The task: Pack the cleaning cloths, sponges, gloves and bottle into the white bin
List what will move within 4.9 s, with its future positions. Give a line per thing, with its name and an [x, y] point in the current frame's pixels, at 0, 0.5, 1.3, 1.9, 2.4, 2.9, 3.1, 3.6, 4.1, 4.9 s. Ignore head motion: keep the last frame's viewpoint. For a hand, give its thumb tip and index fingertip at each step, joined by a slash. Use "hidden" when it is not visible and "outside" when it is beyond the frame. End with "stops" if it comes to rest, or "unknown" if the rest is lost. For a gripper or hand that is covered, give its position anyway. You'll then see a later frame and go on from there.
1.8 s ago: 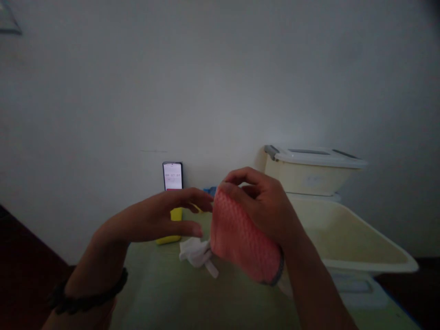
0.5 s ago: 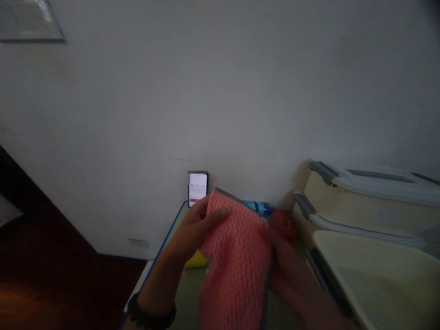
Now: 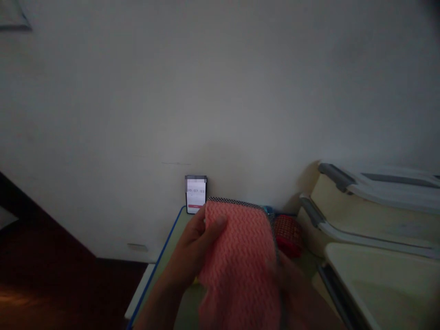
pink cleaning cloth with checkered trim: [241, 264] [260, 289] [246, 317] [257, 309] [262, 311] [265, 319] [268, 319] [273, 321] outside outside
left hand: [226, 218]/[230, 211] [242, 254]/[238, 218] [234, 297]/[244, 278] outside outside outside outside outside outside [261, 326]/[261, 298]
right hand: [268, 256]/[251, 245] [261, 239]/[248, 241] outside/[253, 309] outside outside outside outside outside outside [280, 317]/[270, 280]

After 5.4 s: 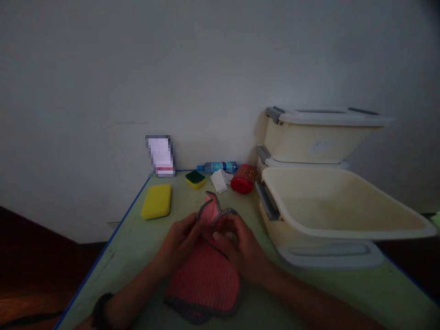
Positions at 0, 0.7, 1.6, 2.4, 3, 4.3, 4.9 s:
pink cleaning cloth with checkered trim: [205, 263] [191, 242] [209, 187] [215, 191] [207, 209] [210, 190] [227, 200]
left hand: [208, 222]/[210, 230] [153, 187]/[159, 184] [146, 137]/[149, 148] [207, 164]/[222, 143] [209, 165]/[216, 152] [172, 144]/[148, 130] [194, 161]/[200, 147]
right hand: [217, 236]/[217, 227] [231, 225]/[230, 229] [283, 114]/[283, 133] [218, 158]/[208, 150] [217, 158]/[205, 157] [254, 142]/[241, 121] [240, 137]/[238, 139]

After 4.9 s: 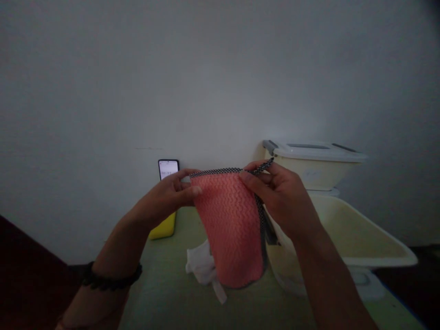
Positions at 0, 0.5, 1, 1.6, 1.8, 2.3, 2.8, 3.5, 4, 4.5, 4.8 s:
pink cleaning cloth with checkered trim: [232, 224] [215, 206] [207, 264] [208, 212] [205, 191] [205, 257] [209, 276] [214, 271] [215, 272] stops
left hand: [207, 190]/[210, 176] [203, 179]/[208, 179] [182, 243]/[186, 245] [191, 199]/[197, 198] [190, 181]/[194, 172] [198, 234]/[200, 237] [205, 226]/[212, 219] [204, 216]/[202, 214] [201, 217]/[196, 219] stops
right hand: [242, 175]/[241, 175] [244, 182]/[242, 180] [237, 239]/[232, 243] [228, 194]/[224, 193] [229, 184]/[223, 177] [226, 270]/[220, 270] [223, 252]/[227, 254] [220, 231]/[221, 228] [227, 223]/[227, 221] [232, 255]/[229, 255] [234, 267]/[232, 249]

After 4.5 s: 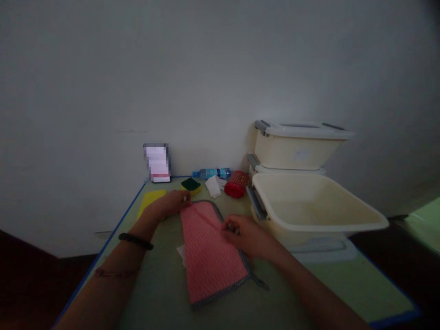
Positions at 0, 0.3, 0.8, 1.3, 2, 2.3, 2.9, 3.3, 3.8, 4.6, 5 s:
pink cleaning cloth with checkered trim: [210, 253] [209, 253] [209, 252] [208, 249] [210, 242] [210, 239] [201, 212] [204, 214] [205, 222] stops
left hand: [190, 203]/[189, 205] [191, 202]/[186, 205] [194, 201]/[191, 203] [195, 197]/[195, 197] [202, 250]/[205, 246] [188, 262]/[211, 265] [184, 204]/[187, 209] [191, 212]/[195, 212] [194, 218]/[190, 213] [187, 211]/[185, 213] [188, 210]/[187, 212]
right hand: [224, 233]/[221, 234] [226, 245]/[224, 228] [230, 231]/[224, 225] [215, 226]/[213, 212] [215, 225]/[219, 210] [216, 224]/[220, 209] [226, 206]/[208, 208] [221, 207]/[214, 205] [219, 213]/[224, 197] [220, 216]/[213, 208] [219, 216]/[210, 211]

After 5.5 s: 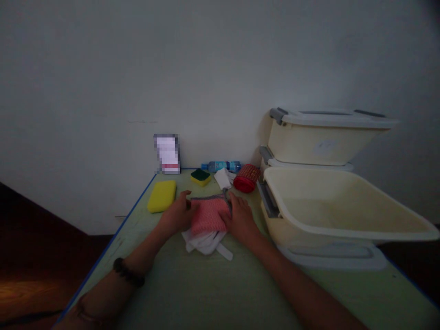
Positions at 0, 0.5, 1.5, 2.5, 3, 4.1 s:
pink cleaning cloth with checkered trim: [209, 215] [210, 214] [208, 213] [200, 212] [199, 214] [198, 217]
left hand: [199, 204]/[192, 193] [201, 205]/[197, 191] [193, 205]/[195, 200] [190, 203]/[182, 199] [190, 203]/[181, 201] [187, 202]/[178, 194]
right hand: [222, 211]/[226, 192] [223, 204]/[226, 192] [229, 206]/[231, 203] [228, 204]/[221, 203] [222, 210]/[225, 202] [223, 207]/[225, 202]

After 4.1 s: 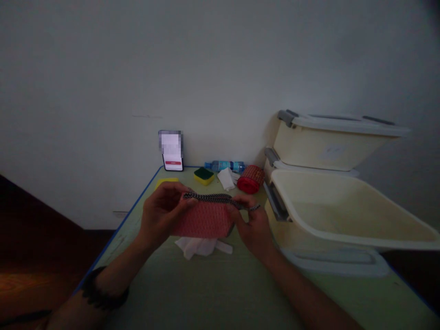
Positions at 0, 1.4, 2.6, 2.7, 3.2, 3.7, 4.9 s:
pink cleaning cloth with checkered trim: [205, 217] [217, 204] [246, 188] [246, 188] [225, 200] [223, 195] [228, 180]
left hand: [194, 201]/[186, 192] [221, 171]/[227, 167] [219, 167]/[222, 163] [217, 160]/[221, 156] [231, 171]/[229, 162] [233, 172]/[230, 174] [225, 184]/[221, 183]
right hand: [230, 208]/[231, 202] [233, 173]/[222, 174] [269, 168]/[265, 171] [268, 166]/[264, 169] [234, 175]/[232, 170] [237, 170]/[232, 167] [244, 150]/[242, 147]

